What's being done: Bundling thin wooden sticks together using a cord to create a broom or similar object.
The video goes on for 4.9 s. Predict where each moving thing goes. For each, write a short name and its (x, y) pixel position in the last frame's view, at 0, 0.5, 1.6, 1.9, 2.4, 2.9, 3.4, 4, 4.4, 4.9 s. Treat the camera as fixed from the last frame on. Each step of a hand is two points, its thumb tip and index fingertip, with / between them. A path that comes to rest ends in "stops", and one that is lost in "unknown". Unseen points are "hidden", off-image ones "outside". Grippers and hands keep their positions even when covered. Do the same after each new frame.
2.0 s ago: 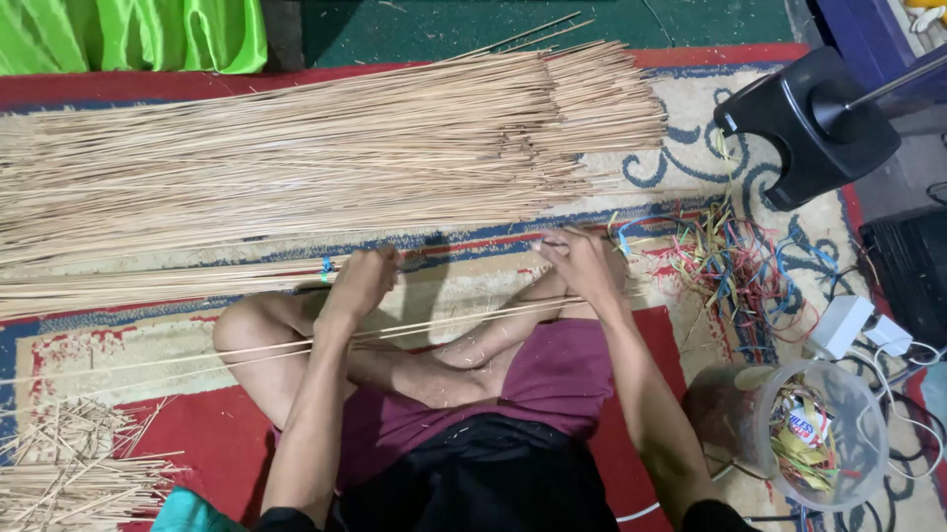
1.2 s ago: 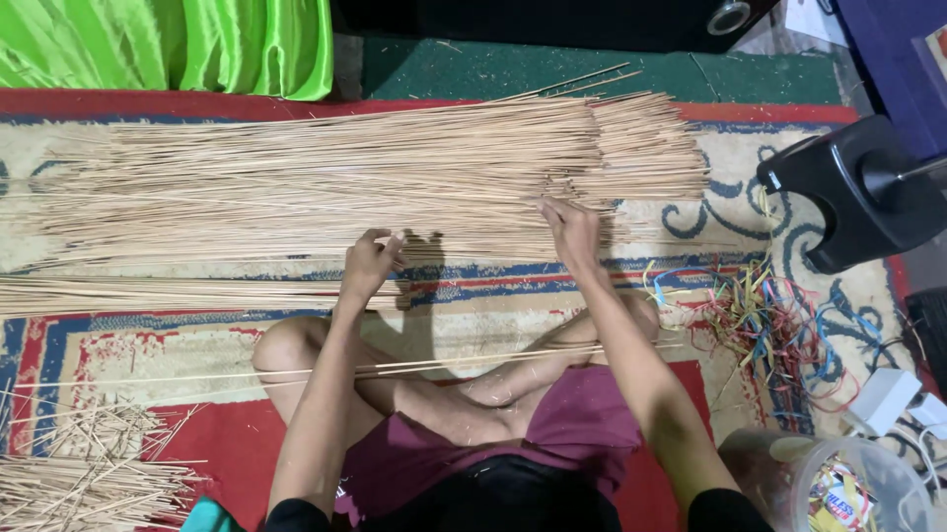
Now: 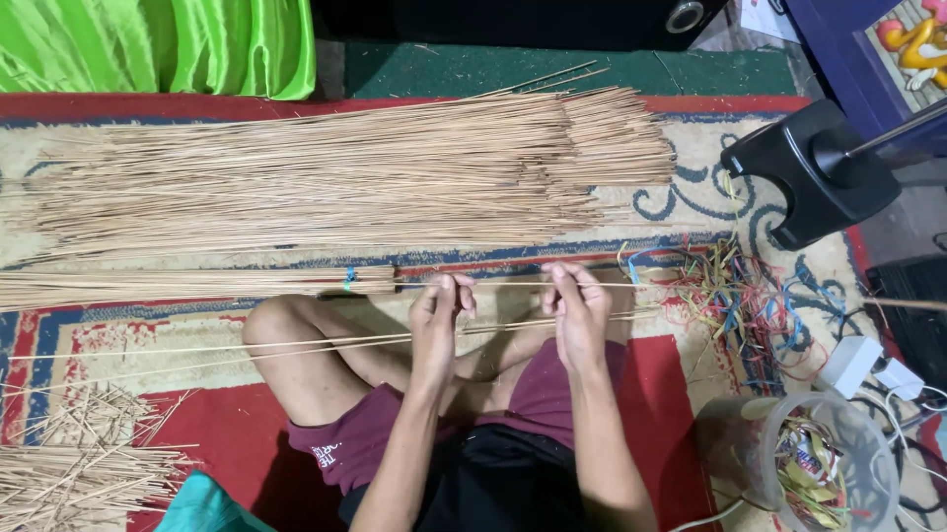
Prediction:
thin wooden stick: (496, 284) (489, 296) (493, 312) (493, 313) (498, 320) (504, 318) (506, 315) (502, 318) (496, 306) (493, 313)
left hand: (443, 276)/(471, 283) (463, 292)/(487, 296) (467, 314)/(480, 306) (468, 313)/(481, 308) (483, 317)/(487, 317) (500, 327)/(505, 302) (489, 312)/(496, 319) (465, 307)/(484, 319) (447, 303)/(467, 301) (457, 305)/(473, 307)
right hand: (555, 269)/(546, 266) (528, 289)/(520, 289) (536, 305)/(529, 306) (542, 309)/(537, 311) (543, 315)/(540, 317) (546, 313)/(537, 319) (541, 301)/(530, 280) (531, 309)/(524, 286) (550, 300)/(537, 274) (531, 306)/(515, 284)

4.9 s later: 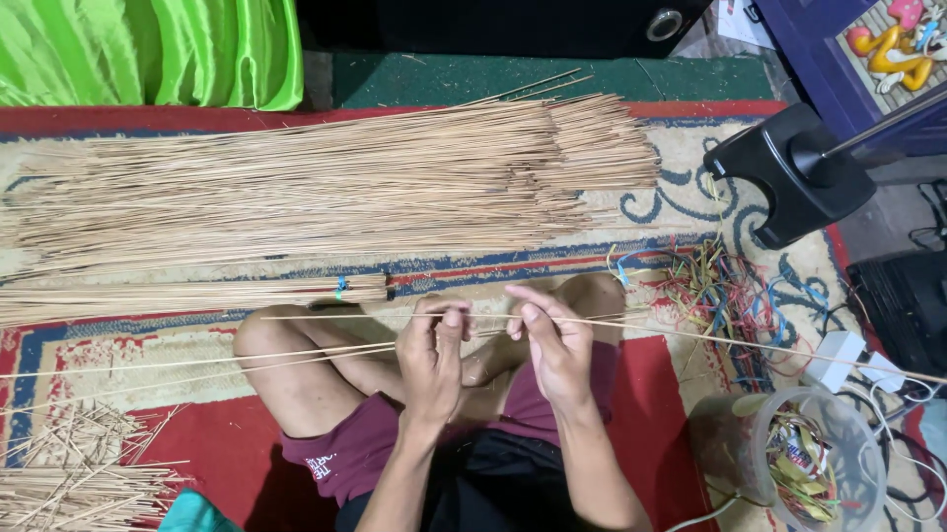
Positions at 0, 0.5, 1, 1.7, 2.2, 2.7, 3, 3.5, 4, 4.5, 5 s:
thin wooden stick: (488, 315) (487, 315) (483, 317) (497, 309) (484, 316) (481, 313) (490, 288) (480, 291) (469, 298) stops
left hand: (452, 307)/(468, 310) (460, 308)/(472, 317) (459, 314)/(472, 318) (472, 313)/(491, 309) (441, 315)/(460, 313) (453, 313)/(464, 314) (471, 294)/(476, 291) (434, 293)/(444, 291) (414, 284)/(433, 296) (406, 284)/(422, 291) (441, 287)/(441, 292)
right hand: (525, 308)/(509, 286) (516, 310)/(508, 288) (513, 310)/(503, 289) (524, 305)/(517, 282) (518, 312)/(515, 294) (507, 308)/(508, 276) (522, 274)/(513, 248) (531, 281)/(523, 263) (515, 308)/(510, 295) (524, 288)/(502, 286) (508, 293)/(492, 303)

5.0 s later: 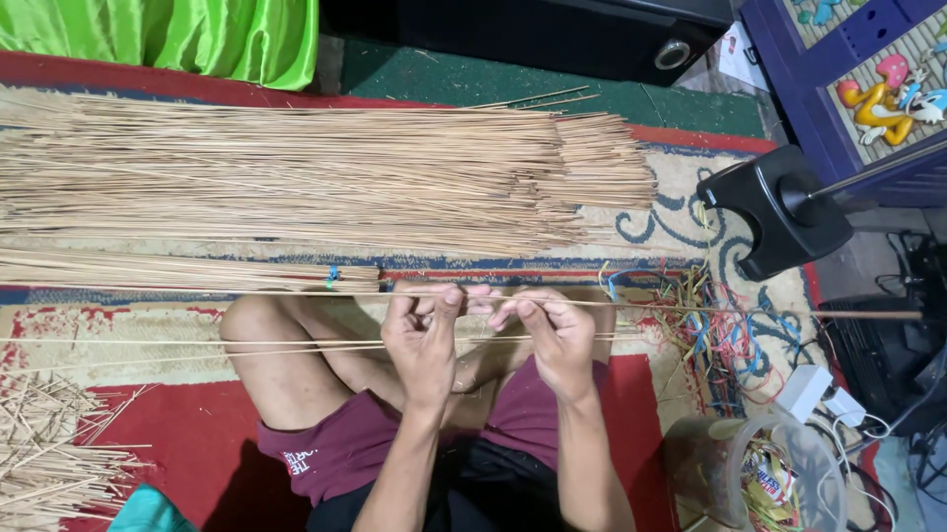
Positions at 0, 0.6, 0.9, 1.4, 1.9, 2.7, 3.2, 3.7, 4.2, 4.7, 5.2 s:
thin wooden stick: (481, 297) (474, 294) (474, 285) (481, 291) (472, 309) (485, 316) (489, 290) (482, 275) (485, 295) (499, 296) (502, 286)
left hand: (454, 288)/(452, 292) (448, 279)/(447, 291) (438, 277)/(439, 287) (461, 289)/(464, 296) (421, 301)/(423, 312) (435, 329)/(440, 323) (488, 284)/(462, 295) (469, 272)/(445, 278) (463, 297)/(437, 302) (478, 289)/(459, 294) (494, 283)/(475, 290)
right hand: (518, 300)/(500, 309) (520, 292)/(502, 303) (508, 273)/(501, 281) (517, 270)/(498, 294) (498, 312)/(489, 320) (537, 324)/(513, 338) (534, 287)/(521, 288) (522, 292)/(502, 272) (519, 300)/(506, 309) (552, 287)/(528, 303) (544, 275)/(533, 280)

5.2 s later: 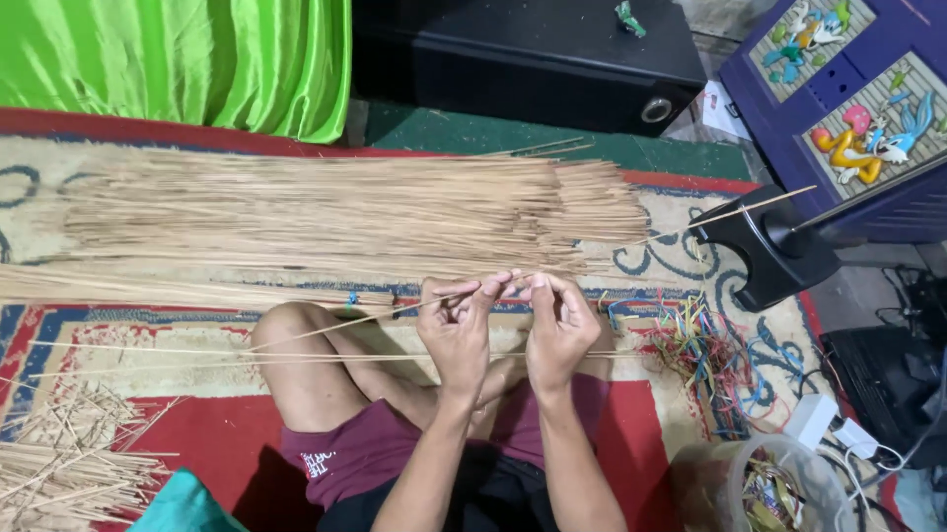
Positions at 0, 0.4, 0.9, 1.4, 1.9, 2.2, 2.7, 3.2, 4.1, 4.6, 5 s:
thin wooden stick: (500, 284) (452, 261) (454, 274) (480, 292) (485, 298) (493, 305) (496, 310) (500, 321) (522, 336) (522, 341) (517, 345)
left hand: (492, 278)/(477, 285) (450, 252)/(438, 258) (437, 265)/(424, 268) (455, 282)/(438, 283) (458, 286)/(442, 283) (465, 294)/(449, 295) (462, 298)/(443, 302) (471, 314)/(454, 316) (501, 324)/(480, 322) (500, 326)/(480, 324) (498, 331)/(478, 330)
right hand: (536, 276)/(526, 280) (512, 285)/(508, 301) (485, 273)/(479, 287) (518, 289)/(508, 302) (503, 320)/(509, 304) (524, 301)/(509, 316) (509, 348)/(533, 276) (524, 339)/(520, 316) (557, 341)/(545, 340) (557, 351)/(551, 350) (551, 355)/(550, 358)

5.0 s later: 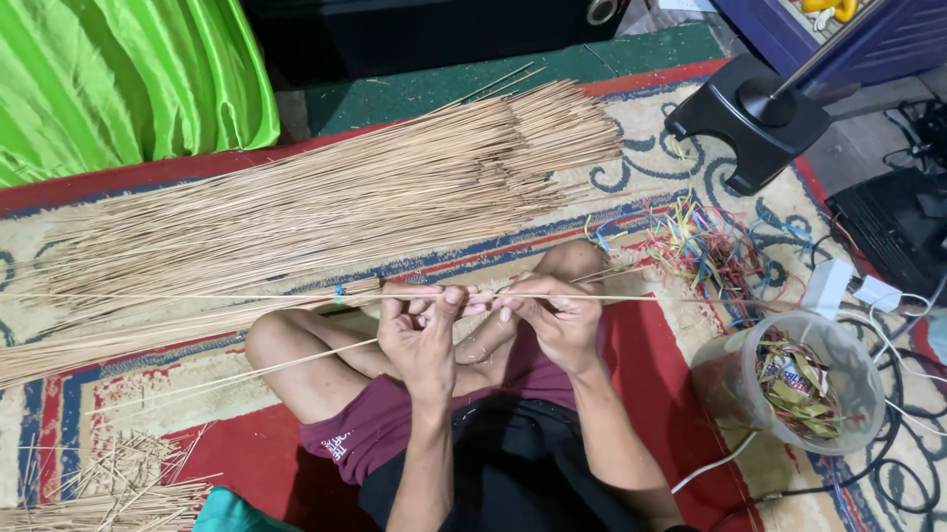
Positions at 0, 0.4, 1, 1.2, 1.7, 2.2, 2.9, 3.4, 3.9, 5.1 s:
thin wooden stick: (473, 296) (465, 294) (471, 287) (458, 291) (459, 290) (462, 300) (468, 288) (460, 294) (470, 306) (438, 303)
left hand: (452, 287)/(434, 292) (442, 289)/(423, 297) (452, 289)/(437, 300) (446, 287)/(431, 299) (430, 293)/(418, 300) (450, 299)/(435, 306) (452, 291)/(420, 293) (414, 293)/(431, 298) (459, 301)/(473, 306) (389, 290)/(361, 310)
right hand: (507, 297)/(507, 300) (474, 301)/(478, 291) (493, 273)/(474, 281) (481, 281)/(471, 301) (505, 272)/(493, 273) (489, 295)/(481, 296) (516, 269)/(500, 280) (519, 274)/(506, 286) (501, 286)/(495, 291) (500, 283)/(493, 290)

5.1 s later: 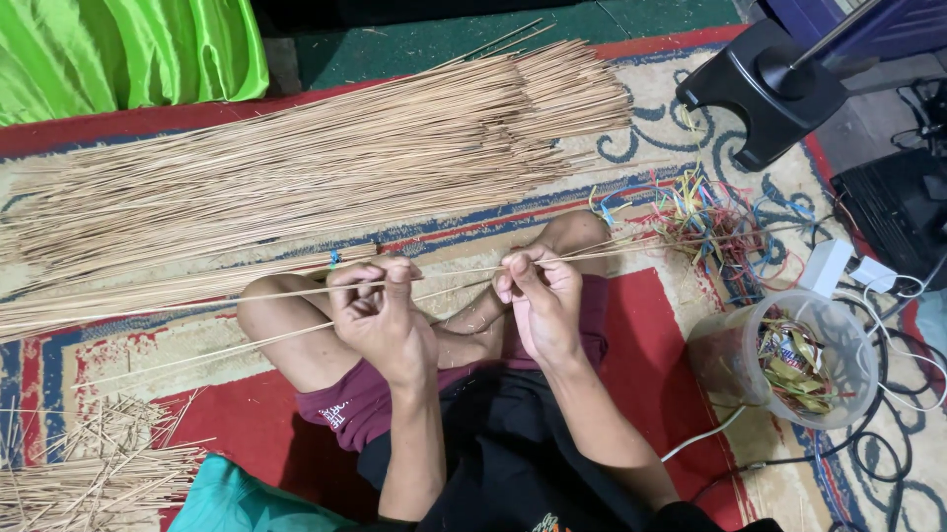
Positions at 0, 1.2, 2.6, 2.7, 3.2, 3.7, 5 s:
thin wooden stick: (451, 273) (475, 260) (471, 270) stops
left hand: (401, 258)/(371, 278) (458, 257)/(467, 255) (453, 267)/(465, 271) (470, 265)/(480, 269) (444, 267)/(458, 268) (444, 264)/(452, 261) (463, 270)/(452, 286)
right hand: (516, 254)/(508, 261) (502, 263)/(499, 241) (491, 260)/(499, 256) (508, 248)/(505, 258) (509, 256)/(505, 254) (539, 245)/(509, 255) (513, 247)/(497, 260)

